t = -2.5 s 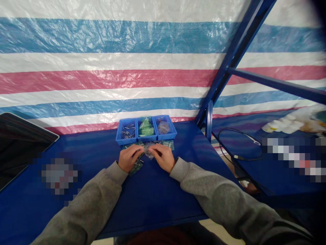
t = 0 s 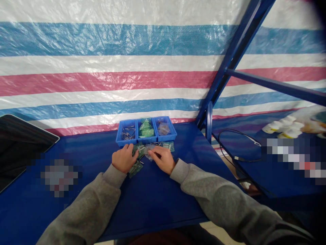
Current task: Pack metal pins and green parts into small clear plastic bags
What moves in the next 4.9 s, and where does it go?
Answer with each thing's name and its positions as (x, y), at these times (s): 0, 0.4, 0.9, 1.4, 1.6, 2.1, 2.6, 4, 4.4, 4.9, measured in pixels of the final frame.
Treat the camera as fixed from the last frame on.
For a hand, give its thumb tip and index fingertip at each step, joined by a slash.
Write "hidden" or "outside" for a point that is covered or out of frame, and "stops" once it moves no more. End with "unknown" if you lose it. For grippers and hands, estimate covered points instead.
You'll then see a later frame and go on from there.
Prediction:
left hand: (138, 150)/(132, 150) (138, 150)/(134, 152) (145, 155)/(146, 153) (143, 154)/(145, 150) stops
right hand: (150, 152)/(150, 158) (149, 152)/(150, 158) (152, 150)/(149, 149) (151, 151)/(149, 152) (151, 151)/(148, 152) (151, 150)/(148, 152) (151, 150)/(149, 152) stops

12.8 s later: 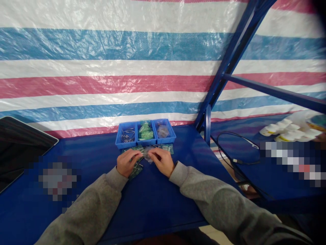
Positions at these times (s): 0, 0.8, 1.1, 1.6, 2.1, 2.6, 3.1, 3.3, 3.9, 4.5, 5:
left hand: (141, 156)/(141, 154) (141, 156)/(140, 158) (140, 155)/(141, 154) (140, 156)/(144, 153) (141, 156)/(142, 153) (142, 157)/(143, 152) (141, 156)/(144, 154) (141, 156)/(143, 155) (134, 141)/(133, 135) (135, 145)/(136, 143) (141, 145)/(142, 142)
right hand: (151, 154)/(148, 155) (150, 155)/(147, 156) (150, 154)/(147, 156) (150, 154)/(148, 156) (150, 156)/(147, 154) (149, 155)/(147, 156) (151, 154)/(149, 159) (151, 154)/(150, 159) (152, 152)/(150, 156) (158, 147)/(157, 138) (161, 146)/(160, 137)

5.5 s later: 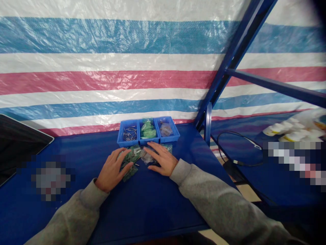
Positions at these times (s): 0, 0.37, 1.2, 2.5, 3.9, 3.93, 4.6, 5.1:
small clear plastic bag: (147, 156) (147, 156) (147, 156) (147, 156) (147, 148) (146, 148) (147, 150) (142, 150)
left hand: (131, 163)/(131, 151) (138, 170)/(137, 153) (142, 163)/(140, 148) (130, 146)/(131, 138) (148, 168)/(150, 164) (148, 170)/(151, 166) (144, 164)/(144, 158) (140, 150)/(142, 149)
right hand: (149, 168)/(145, 149) (149, 168)/(145, 150) (153, 152)/(153, 139) (154, 145)/(153, 134) (152, 147)/(149, 147) (152, 147)/(149, 147) (153, 148)/(150, 149) (148, 149)/(147, 147)

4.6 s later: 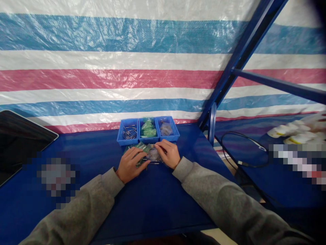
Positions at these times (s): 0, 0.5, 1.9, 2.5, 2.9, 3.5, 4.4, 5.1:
left hand: (149, 163)/(148, 157) (145, 149)/(146, 148) (146, 151)/(148, 146) (145, 150)/(145, 147) (145, 150)/(145, 146) (146, 153)/(148, 147) stops
right hand: (157, 147)/(155, 148) (152, 148)/(151, 146) (154, 148)/(149, 147) (152, 150)/(151, 151) (154, 148)/(150, 141) (154, 148)/(150, 147) (151, 152)/(150, 152) (151, 151)/(150, 151)

